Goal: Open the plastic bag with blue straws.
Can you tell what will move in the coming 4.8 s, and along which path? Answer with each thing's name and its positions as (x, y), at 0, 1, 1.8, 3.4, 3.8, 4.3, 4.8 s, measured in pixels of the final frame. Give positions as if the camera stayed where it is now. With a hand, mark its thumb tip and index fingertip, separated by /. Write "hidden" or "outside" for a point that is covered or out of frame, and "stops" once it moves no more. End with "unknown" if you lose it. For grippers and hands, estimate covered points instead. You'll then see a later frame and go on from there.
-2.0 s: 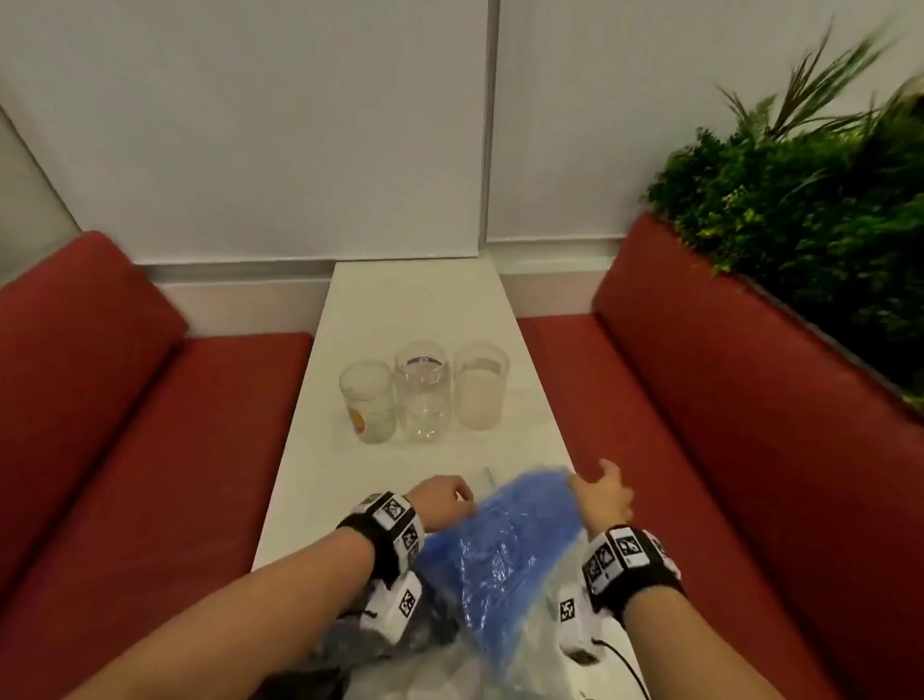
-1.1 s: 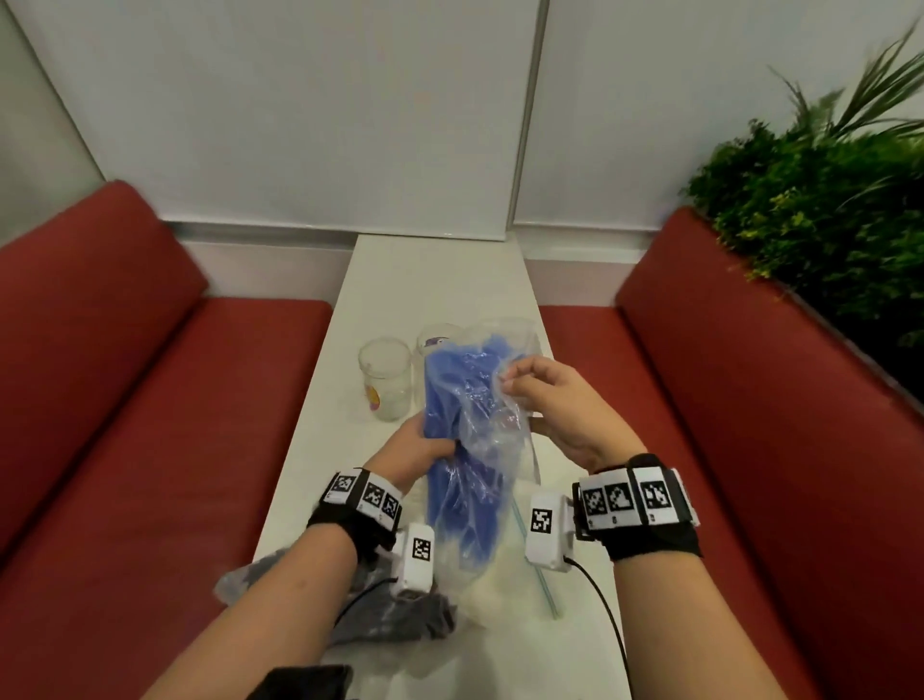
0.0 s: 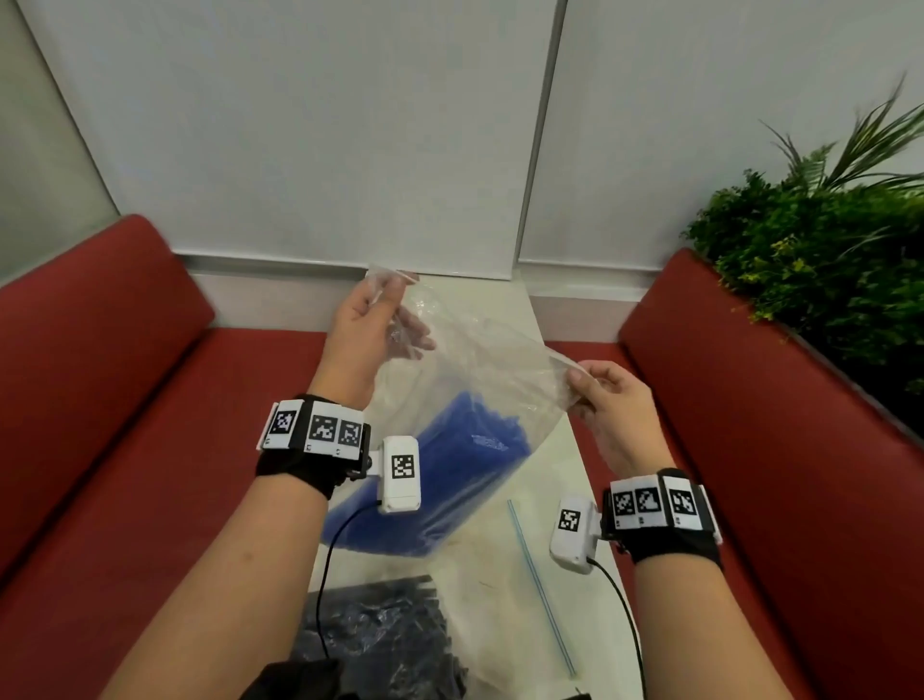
clear plastic bag of blue straws: (450, 440) (499, 457) (531, 452) (510, 479) (519, 513) (509, 510) (511, 510)
left hand: (403, 278)/(416, 283) (534, 343)/(532, 348) (515, 375)/(520, 377) (482, 376)/(512, 405) (499, 439)/(494, 463) (482, 450)/(487, 443) (492, 528)/(496, 516)
right hand: (572, 375)/(575, 372) (550, 350)/(543, 350) (616, 327)/(612, 326) (557, 492)/(546, 483) (551, 434)/(535, 461) (531, 556)/(520, 507) (552, 522)/(545, 501)

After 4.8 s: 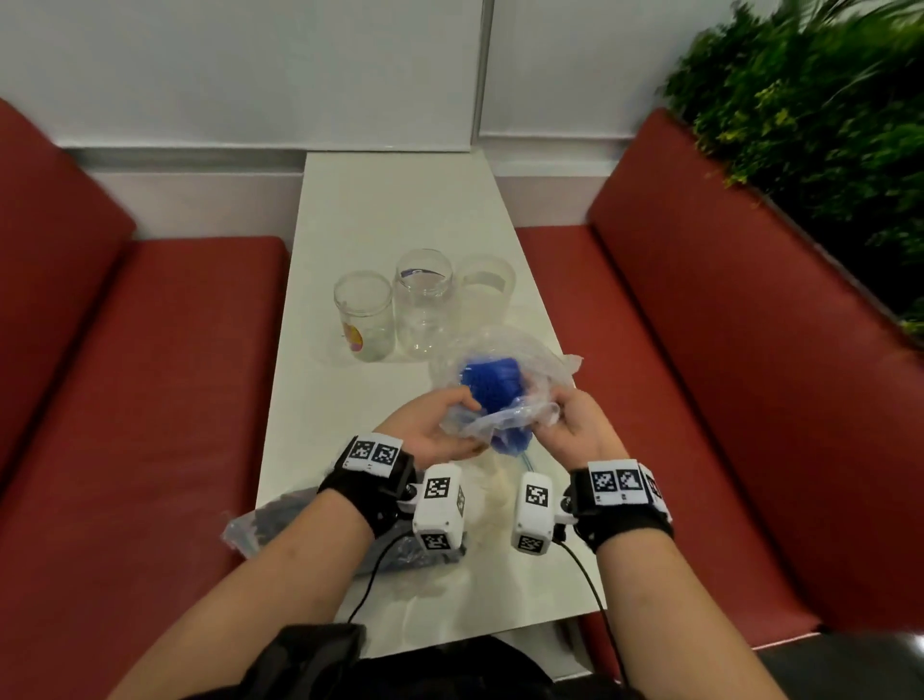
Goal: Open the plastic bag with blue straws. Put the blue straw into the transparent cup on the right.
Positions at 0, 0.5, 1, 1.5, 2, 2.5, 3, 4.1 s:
clear plastic bag of blue straws: (498, 393) (493, 373) (515, 382) (507, 395) (508, 388) (514, 407) (512, 412) (499, 401)
left hand: (481, 411)/(483, 400) (485, 386)/(496, 372) (476, 409)/(486, 403) (485, 339)/(471, 383) (472, 304)/(469, 336) (470, 343)/(474, 360) (471, 358)/(481, 369) (463, 358)/(468, 358)
right hand: (538, 399)/(531, 380) (535, 398)/(515, 370) (541, 385)/(522, 374) (527, 352)/(516, 395) (532, 335)/(509, 345) (532, 387)/(522, 402) (525, 395)/(517, 347) (519, 383)/(514, 368)

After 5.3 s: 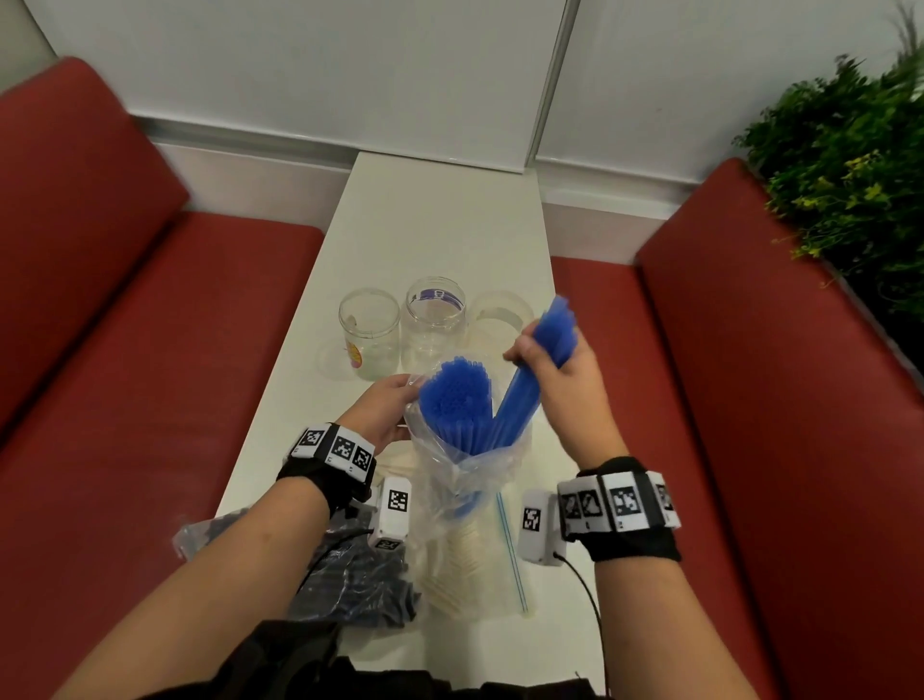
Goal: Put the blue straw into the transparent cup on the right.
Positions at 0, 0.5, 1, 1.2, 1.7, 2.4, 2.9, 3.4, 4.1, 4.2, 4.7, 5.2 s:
clear plastic bag of blue straws: (465, 440) (465, 428) (462, 422) (463, 419) (459, 435) (429, 463) (425, 472) (439, 470) stops
bunch of blue straws: (531, 372) (531, 234) (500, 307) (494, 312) stops
bunch of blue straws: hidden hidden hidden hidden hidden hidden (424, 456) (433, 408) (476, 316) (480, 315) (498, 356) (510, 303)
left hand: (431, 381)/(439, 385) (433, 378)/(442, 384) (431, 374)/(441, 378) (432, 369)/(442, 387) (438, 394)/(444, 402) (413, 409)/(421, 400) (392, 424)/(405, 419) (386, 392)/(407, 392) (413, 367)/(458, 392) (430, 376)/(463, 389) (472, 417)/(463, 433) (451, 373)/(460, 386)
right hand: (522, 341)/(520, 338) (527, 206)/(533, 199) (489, 293)/(508, 275) (526, 249)/(548, 226) (469, 465)/(470, 407) (445, 455)/(440, 438) (442, 472)/(414, 443) (415, 411)/(409, 392) (464, 292)/(468, 279) (452, 300)/(467, 282) (453, 316)/(484, 347) (497, 227)/(517, 261)

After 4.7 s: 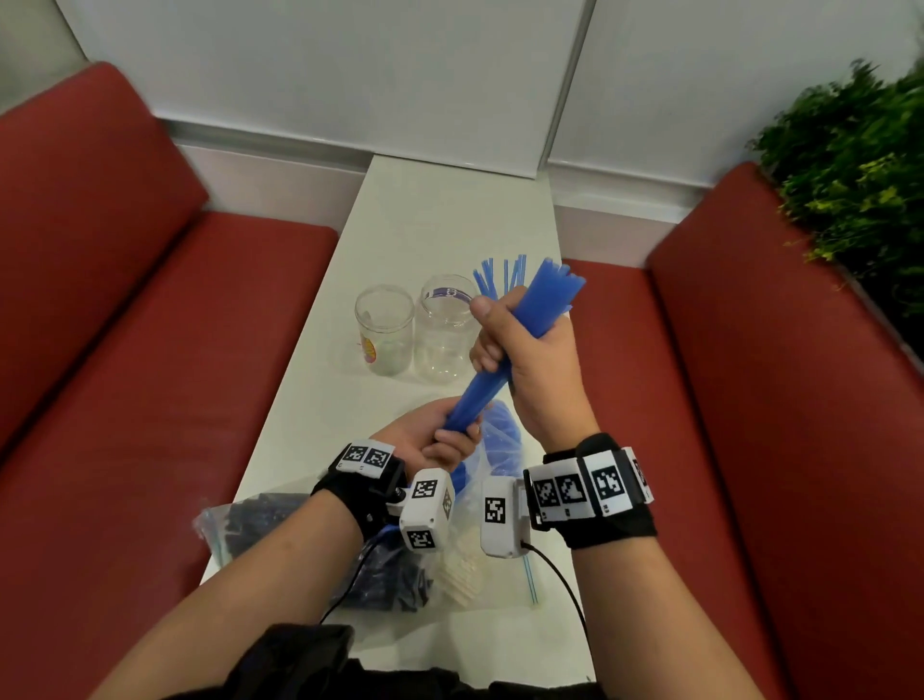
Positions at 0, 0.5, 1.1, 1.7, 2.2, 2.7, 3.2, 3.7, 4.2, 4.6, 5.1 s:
bunch of blue straws: (513, 346) (524, 296) (515, 302) hidden hidden hidden hidden hidden hidden hidden hidden
bunch of blue straws: hidden hidden hidden hidden hidden (420, 393) (502, 298) (504, 326) (575, 205) (523, 302) hidden
left hand: (486, 408)/(477, 422) (465, 366)/(473, 378) (446, 479)/(429, 442) (419, 439)/(421, 432) (411, 430)/(416, 427) (448, 333)/(412, 352) (437, 341)/(460, 374) (479, 389)/(475, 400) (437, 347)/(438, 378) (424, 474)/(415, 426) (399, 435)/(400, 438)
right hand: (472, 305)/(501, 336) (514, 221)/(533, 253) (502, 265)/(506, 285) (529, 268)/(517, 265) (476, 343)/(447, 320) (395, 402)/(409, 421) (446, 276)/(480, 325) (458, 300)/(481, 334) (572, 177)/(568, 201) (518, 286)/(525, 299) (516, 256)/(562, 221)

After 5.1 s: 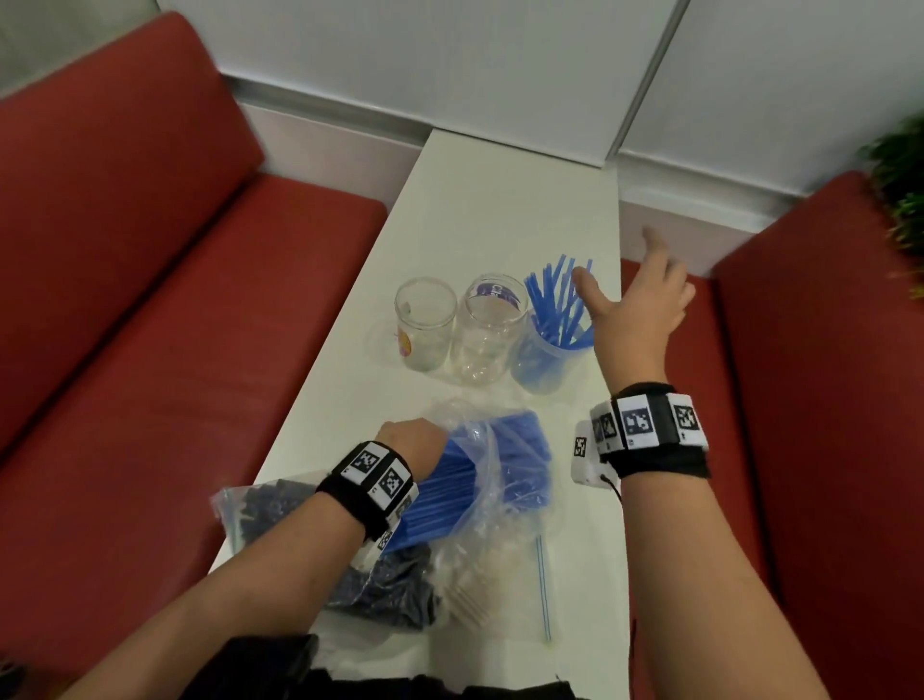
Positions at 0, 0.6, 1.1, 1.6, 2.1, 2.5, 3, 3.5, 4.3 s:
bunch of blue straws: hidden (450, 411) (577, 271) (544, 325) (534, 364) (733, 169) (595, 297) hidden hidden
left hand: (426, 446)/(426, 446) (461, 434)/(447, 416) (450, 309)/(477, 346) (515, 381)/(530, 402) (511, 413)/(504, 430) (462, 401)/(451, 414) (441, 460)/(434, 444) (426, 443)/(426, 442) (537, 351)/(498, 367)
right hand: (582, 270)/(642, 236) (429, 433)/(433, 446) (508, 239)/(537, 283) (492, 297)/(517, 330) (497, 326)/(520, 367) (680, 134)/(692, 176) (587, 253)/(595, 268) (639, 233)/(651, 227) (422, 401)/(440, 424)

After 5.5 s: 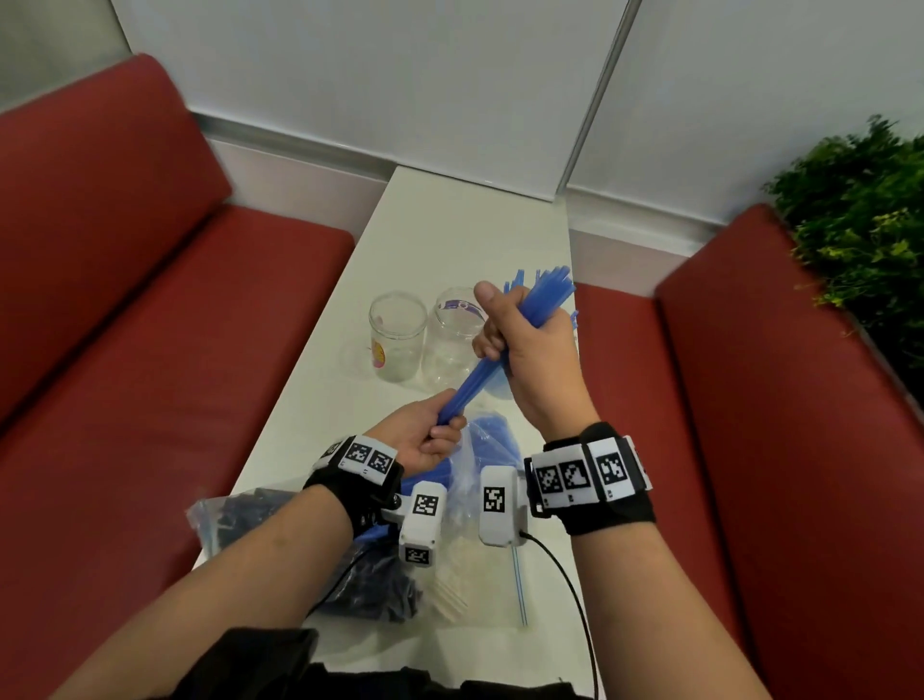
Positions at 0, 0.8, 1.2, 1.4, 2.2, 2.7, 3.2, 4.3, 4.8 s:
bunch of blue straws: (504, 346) (558, 299) hidden hidden hidden hidden hidden hidden hidden
bunch of blue straws: hidden hidden hidden hidden hidden (472, 350) (486, 305) (559, 282) (549, 301)
left hand: (459, 395)/(465, 410) (412, 449)/(414, 439) (417, 438)/(415, 441) (414, 436)/(410, 437) (429, 394)/(419, 392) (412, 266)/(438, 285) (455, 364)/(470, 380) (445, 457)/(418, 433) (411, 445)/(411, 441)
right hand: (476, 292)/(507, 329) (550, 252)/(556, 277) (552, 259)/(553, 255) (554, 266)/(555, 248) (408, 432)/(420, 443) (428, 332)/(450, 360) (443, 272)/(460, 289) (538, 250)/(549, 276) (534, 274)/(541, 291)

